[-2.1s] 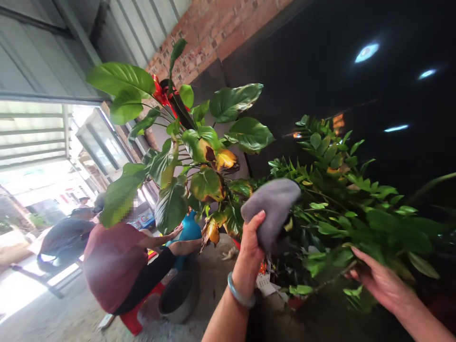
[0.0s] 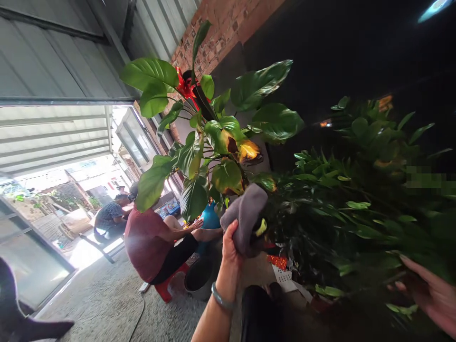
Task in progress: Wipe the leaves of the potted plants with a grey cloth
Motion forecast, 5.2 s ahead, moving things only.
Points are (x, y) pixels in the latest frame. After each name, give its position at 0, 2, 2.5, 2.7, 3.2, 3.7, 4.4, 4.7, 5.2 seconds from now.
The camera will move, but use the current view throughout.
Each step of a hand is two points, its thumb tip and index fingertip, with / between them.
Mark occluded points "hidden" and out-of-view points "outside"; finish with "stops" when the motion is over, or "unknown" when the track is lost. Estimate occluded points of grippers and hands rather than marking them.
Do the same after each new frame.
grey cloth: (247, 217) (280, 249) (305, 256) (319, 260) (337, 264) (339, 272) (383, 280) (404, 289) (414, 295)
left hand: (238, 221)/(240, 219) (273, 247)/(277, 247) unknown
right hand: (391, 267)/(405, 257) (393, 262)/(399, 261) (394, 263)/(402, 262) (395, 263)/(402, 260) (394, 261)/(401, 269) (391, 260)/(400, 271) (390, 268)/(425, 281) (389, 266)/(401, 270) (393, 261)/(396, 259)

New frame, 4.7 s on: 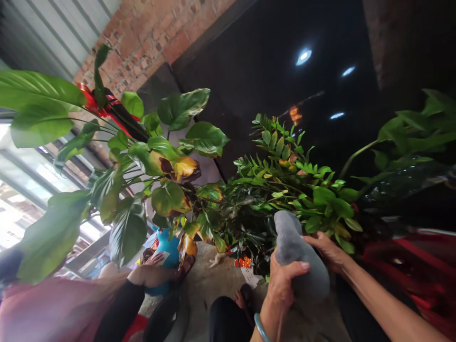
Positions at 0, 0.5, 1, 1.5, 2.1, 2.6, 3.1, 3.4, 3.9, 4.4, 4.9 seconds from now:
grey cloth: (301, 254) (306, 255) (299, 270) (287, 276) (274, 261) (269, 260) (268, 257) (259, 242) (257, 246) (250, 239) (216, 240)
left hand: (308, 266)/(301, 247) (310, 262)/(300, 246) (302, 283)/(294, 257) (286, 273)/(283, 258) (271, 274)/(272, 248) (265, 273)/(269, 250) (265, 271)/(268, 247) (259, 244)/(257, 234) (258, 249)/(256, 239) (252, 248)/(250, 234) (218, 254)/(217, 247)
right hand: (297, 239)/(304, 238) (297, 234)/(301, 231) (305, 228)/(310, 236) (301, 232)/(317, 245) (302, 231)/(304, 236) (302, 233)/(305, 235) (302, 233)/(301, 230) (300, 234)/(302, 232) (302, 234)/(305, 234) (304, 233)/(303, 230) (303, 234)/(303, 228)

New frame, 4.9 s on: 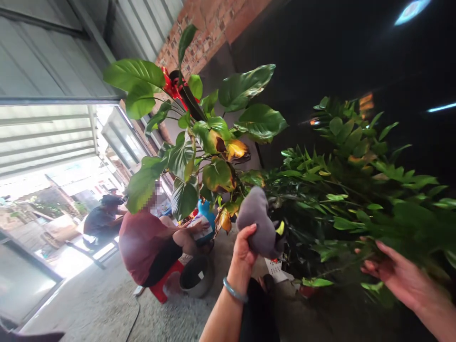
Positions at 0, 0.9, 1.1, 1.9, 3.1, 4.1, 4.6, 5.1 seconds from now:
grey cloth: (258, 223) (231, 223) (246, 241) (245, 234) (276, 198) (319, 245) (324, 269) (321, 273)
left hand: (259, 236)/(258, 230) (229, 232)/(229, 225) (244, 237)/(243, 235) (236, 239)/(236, 233) (271, 216)/(273, 213) (299, 247)/(301, 231) (304, 266)/(308, 248) (305, 265)/(307, 252)
right hand: (369, 248)/(370, 242) (367, 251)/(371, 246) (362, 250)/(366, 243) (365, 249)/(370, 244) (374, 246)/(373, 242) (362, 250)/(372, 256) (367, 250)/(375, 253) (366, 250)/(376, 256)

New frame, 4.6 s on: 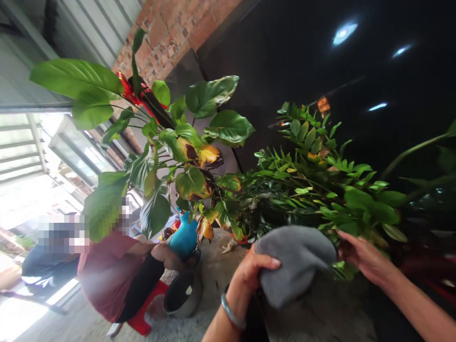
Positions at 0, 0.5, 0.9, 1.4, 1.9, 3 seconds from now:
grey cloth: (294, 260) (294, 265) (282, 248) (281, 245) (261, 232) (220, 216)
left hand: (277, 262)/(281, 243) (279, 260)/(281, 247) (281, 247)/(281, 246) (278, 249)/(275, 238) (262, 240)/(258, 230) (221, 226)/(216, 223)

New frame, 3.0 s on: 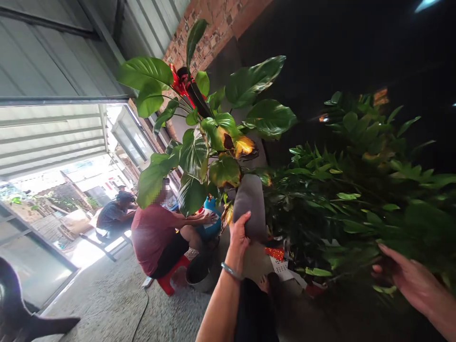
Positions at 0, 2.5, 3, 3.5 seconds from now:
grey cloth: (250, 206) (306, 266) (340, 278) (332, 285)
left hand: (251, 215)/(245, 212) (294, 247)/(292, 244) (333, 269)/(328, 259) (308, 277)/(310, 274)

